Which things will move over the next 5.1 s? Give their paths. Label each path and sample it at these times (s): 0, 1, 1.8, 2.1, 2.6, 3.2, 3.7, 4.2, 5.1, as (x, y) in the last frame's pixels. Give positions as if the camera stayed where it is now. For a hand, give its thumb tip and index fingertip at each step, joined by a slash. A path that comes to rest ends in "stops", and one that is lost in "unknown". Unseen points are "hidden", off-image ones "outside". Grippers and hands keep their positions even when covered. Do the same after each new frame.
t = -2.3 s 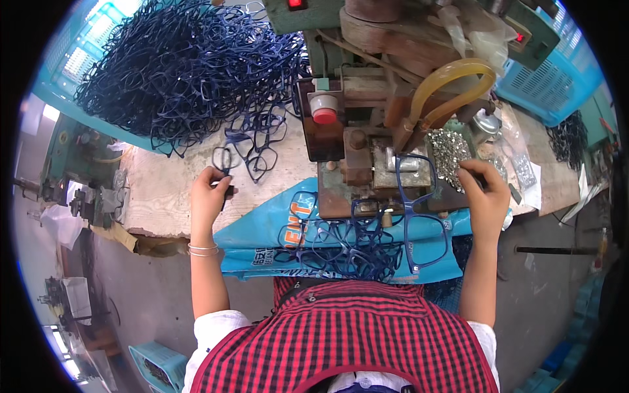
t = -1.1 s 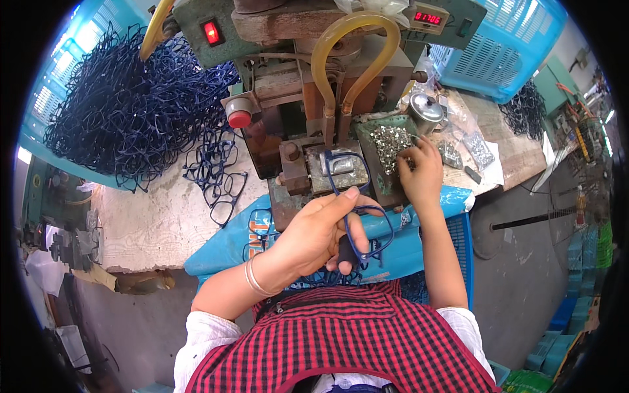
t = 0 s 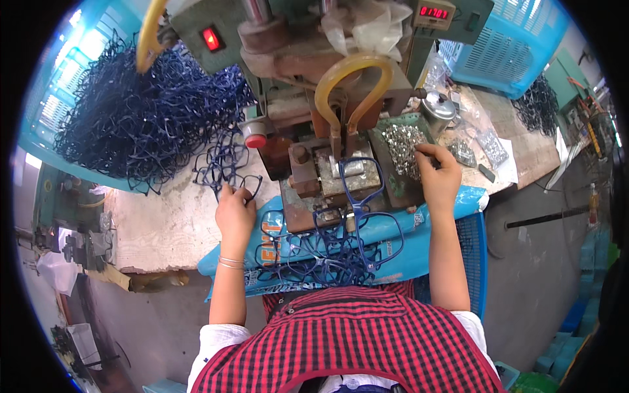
blue eyeglass frame: (242, 191) (246, 150) (371, 209) (371, 209) (371, 209) hidden hidden hidden hidden
blue eyeglass frame: hidden hidden hidden hidden (218, 167) (215, 121) (370, 209) stops
left hand: (250, 199)/(246, 194) (259, 172)/(241, 165) (241, 213)/(237, 205) (195, 166)/(194, 159) (221, 157)/(214, 151) (215, 127)/(224, 105) (354, 191)/(381, 210) (302, 230)/(306, 223) (210, 156)/(207, 150)
right hand: (419, 155)/(420, 149) (358, 168)/(359, 129) (423, 156)/(423, 150) (411, 150)/(412, 145) (376, 154)/(376, 138) (346, 159)/(361, 114) (416, 155)/(419, 153) (423, 154)/(425, 148) (365, 147)/(372, 123)

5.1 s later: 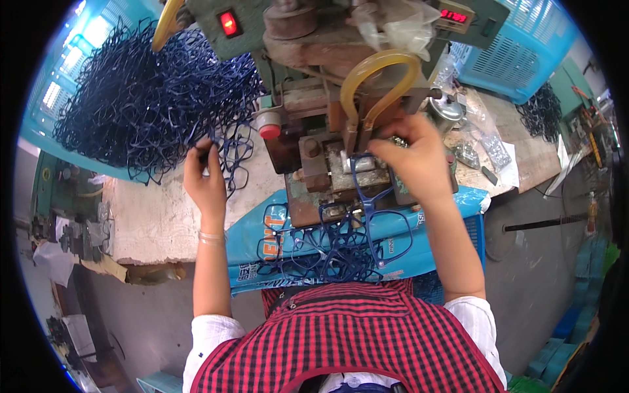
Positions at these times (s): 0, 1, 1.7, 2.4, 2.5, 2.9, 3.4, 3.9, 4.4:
blue eyeglass frame: (216, 152) (242, 156) (313, 192) (380, 205) (379, 207) (379, 207) (379, 207) (379, 207) hidden
blue eyeglass frame: hidden hidden hidden hidden hidden (215, 170) (214, 159) (244, 113) (250, 117)
left hand: (213, 150)/(209, 145) (209, 186)/(197, 160) (318, 209)/(316, 198) (347, 237)/(353, 232) (247, 228)/(246, 221) (208, 185)/(216, 174) (215, 161)/(212, 162) (226, 135)/(215, 121) (243, 145)/(230, 135)
right hand: (373, 145)/(380, 121) (358, 154)/(361, 141) (374, 175)/(375, 128) (421, 142)/(422, 134) (446, 153)/(446, 149) (415, 144)/(416, 136) (372, 145)/(379, 126) (349, 158)/(361, 119) (356, 156)/(373, 120)

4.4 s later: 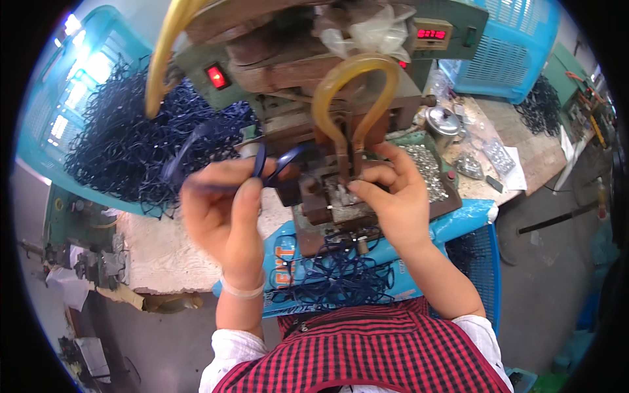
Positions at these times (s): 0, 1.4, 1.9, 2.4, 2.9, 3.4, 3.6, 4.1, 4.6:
blue eyeglass frame: (246, 165) (376, 231) (377, 235) (377, 235) (377, 235) hidden hidden hidden hidden
blue eyeglass frame: hidden (238, 211) (238, 211) (239, 206) (241, 202) (278, 198) (376, 232) stops
left hand: (243, 188)/(231, 180) (362, 250)/(365, 248) (250, 249)/(248, 244) (248, 214)/(247, 207) (240, 200)/(238, 202) (275, 210)/(266, 216) (360, 247)/(365, 246) (326, 258)/(332, 254) (236, 176)/(233, 173)
right hand: (354, 185)/(368, 147) (424, 175)/(426, 169) (446, 169)/(446, 164) (427, 175)/(427, 169) (364, 176)/(370, 143) (368, 195)/(368, 153) (416, 175)/(419, 163) (398, 162)/(402, 156) (414, 162)/(416, 160)

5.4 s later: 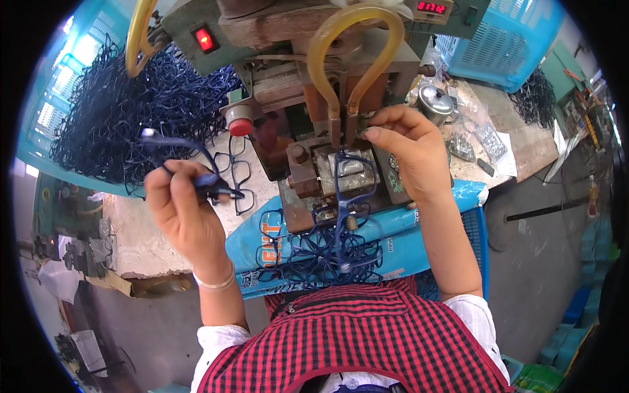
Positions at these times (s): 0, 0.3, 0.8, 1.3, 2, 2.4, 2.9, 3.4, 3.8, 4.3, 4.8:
blue eyeglass frame: (195, 167) (209, 112) (361, 205) (370, 200) (369, 206) (369, 206) hidden hidden hidden hidden hidden
blue eyeglass frame: hidden hidden (217, 180) (217, 180) (213, 181) (239, 164) (225, 120) (366, 204) (373, 204) (368, 207) (368, 207)
blue eyeglass frame: (242, 187) (242, 187) (242, 187) (242, 187) (242, 187) (242, 187) (242, 187) (242, 187) (242, 187) (238, 174) (221, 166)
left hand: (185, 176)/(182, 172) (200, 125)/(190, 117) (349, 221)/(339, 223) (365, 221)/(361, 223) (210, 171)/(204, 178) (237, 167)/(242, 174) (217, 145)/(202, 130) (348, 226)/(359, 222) (351, 235)/(358, 229) (231, 182)/(235, 167) (220, 167)/(216, 167)
right hand: (370, 133)/(369, 120) (340, 151)/(350, 114) (411, 157)/(415, 147) (396, 148)/(396, 138) (417, 146)/(417, 142) (367, 148)/(369, 127) (343, 155)/(353, 120) (414, 149)/(418, 144) (415, 135)/(416, 130) (403, 143)/(403, 136) (390, 138)/(390, 130)

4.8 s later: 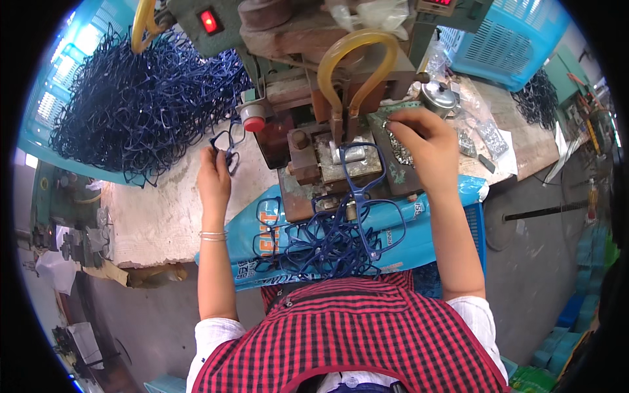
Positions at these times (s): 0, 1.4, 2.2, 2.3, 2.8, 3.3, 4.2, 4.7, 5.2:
blue eyeglass frame: (224, 152) (383, 193) (377, 194) (377, 194) (377, 194) hidden hidden hidden hidden
blue eyeglass frame: (236, 131) (236, 131) (242, 139) (229, 154) (218, 145) (234, 93) (281, 117) (238, 142) (237, 95)
left hand: (224, 153)/(219, 153) (368, 208)/(371, 206) (237, 144)/(232, 138) (225, 158)/(219, 151) (205, 148)/(201, 144) (238, 118)/(208, 107) (258, 115)/(244, 97) (225, 158)/(213, 155) (221, 116)/(208, 103)
right hand: (397, 129)/(396, 122) (423, 130)/(425, 129) (428, 154)/(429, 148) (428, 157)/(429, 150) (369, 132)/(377, 102) (347, 137)/(362, 101) (434, 142)/(431, 139) (349, 142)/(357, 115) (346, 139)/(364, 103)

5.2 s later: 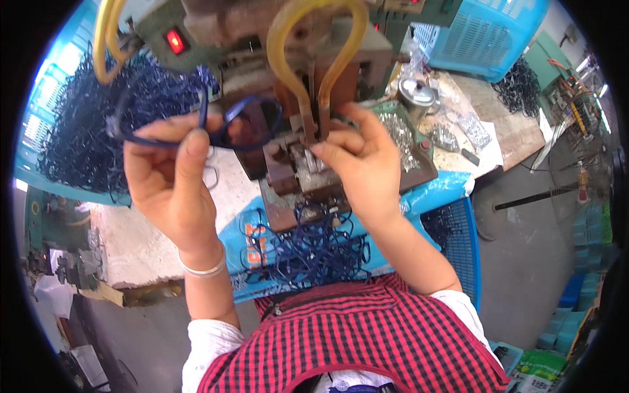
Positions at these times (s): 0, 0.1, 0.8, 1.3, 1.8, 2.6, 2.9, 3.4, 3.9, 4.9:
blue eyeglass frame: (201, 116) (203, 112) (344, 211) (352, 200) (349, 202) (349, 202) hidden hidden hidden hidden
blue eyeglass frame: hidden (207, 166) (207, 166) (207, 166) (212, 169) (183, 176) (180, 187) (349, 202) stops
blue eyeglass frame: hidden hidden hidden hidden hidden hidden (224, 219) (224, 219) (224, 219) (219, 204)
left hand: (191, 137)/(176, 125) (193, 136)/(178, 120) (318, 223)/(323, 221) (320, 230)/(326, 223) (208, 161)/(201, 166) (182, 177)/(171, 173) (182, 179)/(184, 181) (339, 220)/(344, 214) (275, 232)/(250, 201) (217, 214)/(206, 211)
right hand: (321, 146)/(338, 107) (324, 145)/(341, 107) (386, 134)/(386, 111) (397, 139)/(398, 133) (396, 140)/(398, 136) (331, 147)/(341, 111) (324, 152)/(333, 114) (399, 142)/(401, 139) (410, 133)/(410, 126) (339, 137)/(343, 106)

